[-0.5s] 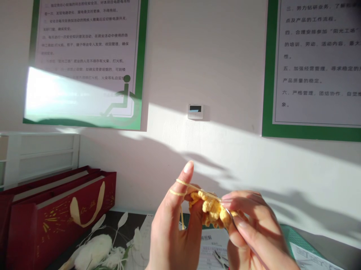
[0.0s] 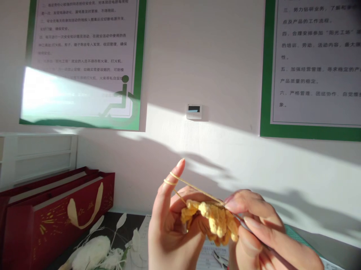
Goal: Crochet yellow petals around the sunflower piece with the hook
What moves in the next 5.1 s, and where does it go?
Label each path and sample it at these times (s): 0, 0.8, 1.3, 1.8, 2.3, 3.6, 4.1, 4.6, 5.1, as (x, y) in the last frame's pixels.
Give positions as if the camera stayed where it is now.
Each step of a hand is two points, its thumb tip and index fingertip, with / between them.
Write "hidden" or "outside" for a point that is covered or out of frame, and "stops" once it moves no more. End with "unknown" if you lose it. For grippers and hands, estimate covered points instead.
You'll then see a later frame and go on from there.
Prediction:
yellow crocheted sunflower: (213, 220) (207, 217) (204, 222) (200, 219) (193, 216) (196, 228) (198, 234) (200, 215) (194, 209)
crochet hook with dark red handle: (258, 238) (259, 244) (267, 208) (251, 211) (249, 235) (230, 210) (235, 200) (226, 196) (236, 202)
left hand: (215, 210)/(179, 163) (205, 202)/(167, 158) (204, 208)/(181, 163) (191, 212)/(178, 158) (192, 198)/(175, 157) (209, 219)/(175, 158) (211, 234)/(185, 160) (217, 213)/(190, 164) (215, 211)/(163, 158)
right hand: (243, 229)/(247, 224) (245, 229)/(243, 228) (253, 206)/(247, 212) (227, 206)/(229, 208) (211, 215)/(214, 219) (219, 220)/(219, 218) (236, 204)/(227, 209) (224, 189)/(221, 206) (220, 200)/(217, 200)

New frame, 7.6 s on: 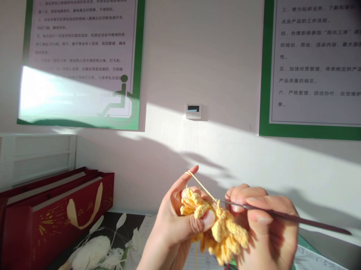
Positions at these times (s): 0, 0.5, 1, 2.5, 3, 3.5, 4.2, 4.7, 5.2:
yellow crocheted sunflower: (215, 227) (208, 216) (214, 232) (203, 218) (206, 234) (212, 239) (214, 233) (204, 236) (209, 239)
crochet hook with dark red handle: (279, 215) (257, 204) (267, 201) (248, 231) (240, 194) (270, 229) (251, 228) (237, 191) (271, 223)
left hand: (223, 217)/(197, 168) (219, 211)/(181, 160) (216, 219)/(201, 170) (219, 212)/(199, 169) (213, 220)/(203, 172) (218, 223)/(215, 180) (226, 225)/(211, 176) (209, 219)/(208, 177) (216, 230)/(220, 186)
right hand: (257, 208)/(253, 208) (232, 198)/(238, 206) (256, 201)/(249, 204) (223, 207)/(226, 207) (242, 187)/(242, 207) (239, 210)/(241, 212) (228, 208)/(232, 209) (239, 183)/(238, 203) (239, 204)/(242, 207)

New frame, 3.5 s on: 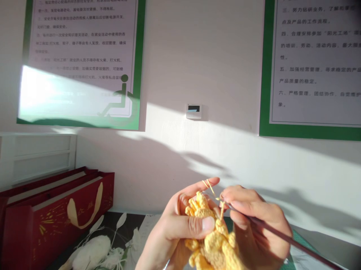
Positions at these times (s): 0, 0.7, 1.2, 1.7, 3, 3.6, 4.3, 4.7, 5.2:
yellow crocheted sunflower: (212, 238) (214, 233) (204, 235) (209, 239) (206, 224) (204, 225) (192, 242) (197, 235) (198, 231)
crochet hook with dark red handle: (270, 229) (251, 227) (236, 191) (271, 223) (249, 196) (265, 212) (257, 194) (228, 195) (231, 198)
left hand: (218, 223)/(215, 180) (226, 225)/(211, 176) (209, 219)/(208, 177) (216, 229)/(220, 186) (223, 219)/(212, 183) (226, 216)/(211, 184) (206, 240)/(219, 209) (212, 220)/(201, 201) (216, 218)/(198, 168)
right hand: (239, 210)/(240, 212) (228, 208)/(232, 209) (239, 183)/(238, 203) (239, 204)/(242, 207) (233, 194)/(234, 195) (229, 199)/(232, 197) (252, 193)/(246, 201) (220, 189)/(222, 201) (216, 192)/(222, 202)

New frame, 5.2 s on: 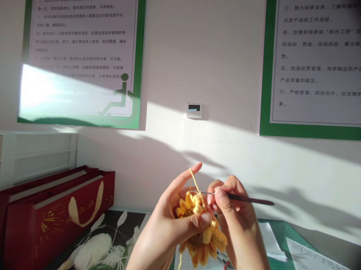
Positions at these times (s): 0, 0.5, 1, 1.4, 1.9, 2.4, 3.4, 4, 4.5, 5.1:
yellow crocheted sunflower: (200, 229) (200, 243) (198, 230) (199, 230) (198, 221) (198, 224) (198, 229) stops
crochet hook with dark red handle: (232, 197) (263, 214) (227, 191) (239, 194) (248, 203) (246, 202) (271, 201) (279, 231) (274, 227) (275, 219)
left hand: (218, 215)/(199, 167) (210, 232)/(219, 183) (216, 210)/(210, 182) (217, 204)/(207, 178) (216, 201)/(198, 176) (213, 196)/(199, 178) (215, 201)/(206, 185) (216, 201)/(205, 185) (217, 201)/(203, 184) (214, 199)/(201, 182)
right hand: (217, 191)/(224, 201) (235, 203)/(236, 205) (224, 186)/(222, 197) (222, 191)/(224, 194) (220, 193)/(224, 197) (220, 193)/(223, 196) (243, 199)/(245, 199) (235, 215)/(238, 213) (236, 213)/(243, 208) (241, 209)/(248, 206)

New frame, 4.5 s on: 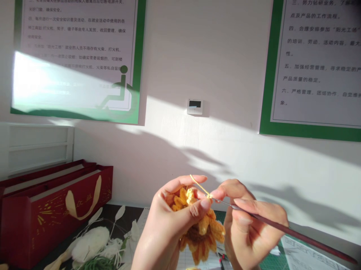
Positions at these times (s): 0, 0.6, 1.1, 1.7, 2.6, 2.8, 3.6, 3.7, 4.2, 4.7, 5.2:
yellow crocheted sunflower: (199, 227) (196, 225) (198, 228) (197, 228) (197, 226) (197, 226) (198, 226) (198, 226) (193, 215) (196, 228) (191, 221)
crochet hook with dark red handle: (276, 225) (278, 217) (260, 195) (265, 195) (274, 204) (271, 201) (261, 197) (254, 195) (232, 230) (249, 226) (254, 194)
left hand: (219, 197)/(204, 180) (216, 195)/(202, 178) (218, 196)/(205, 180) (219, 198)/(206, 182) (219, 198)/(205, 180) (220, 199)/(205, 180) (221, 199)/(206, 180) (219, 198)/(205, 179) (214, 194)/(198, 173) (215, 196)/(203, 174) (211, 196)/(202, 178)
right hand: (237, 210)/(245, 205) (243, 206)/(251, 203) (242, 195)/(242, 194) (245, 197)/(246, 196) (245, 202)/(250, 200) (245, 199)/(250, 199) (243, 200)/(241, 199) (237, 198)/(235, 197) (212, 204)/(211, 208) (218, 207)/(224, 211) (238, 191)/(233, 195)

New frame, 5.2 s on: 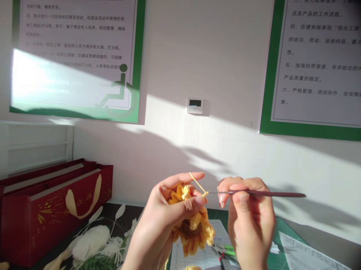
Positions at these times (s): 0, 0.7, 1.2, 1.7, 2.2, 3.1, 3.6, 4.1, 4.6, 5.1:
yellow crocheted sunflower: (192, 221) (193, 217) (194, 215) (198, 231) (194, 229) (192, 215) (193, 215) (194, 216) (195, 217) (207, 210)
crochet hook with dark red handle: (255, 194) (234, 190) (244, 221) (251, 213) (247, 191) (238, 192) (237, 184) (247, 185) (273, 222) (269, 215)
left hand: (212, 195)/(202, 177) (211, 190)/(200, 173) (210, 188)/(198, 176) (207, 198)/(203, 181) (205, 202)/(203, 187) (212, 193)/(201, 180) (212, 194)/(204, 190) (210, 194)/(203, 194) (213, 199)/(205, 194) (209, 195)/(209, 185)
right hand: (238, 190)/(234, 194) (219, 186)/(220, 187) (212, 197)/(213, 195) (222, 202)/(224, 200) (239, 187)/(236, 195) (219, 188)/(219, 188) (226, 184)/(224, 185) (232, 186)/(232, 188) (228, 204)/(229, 204) (231, 196)/(233, 194)

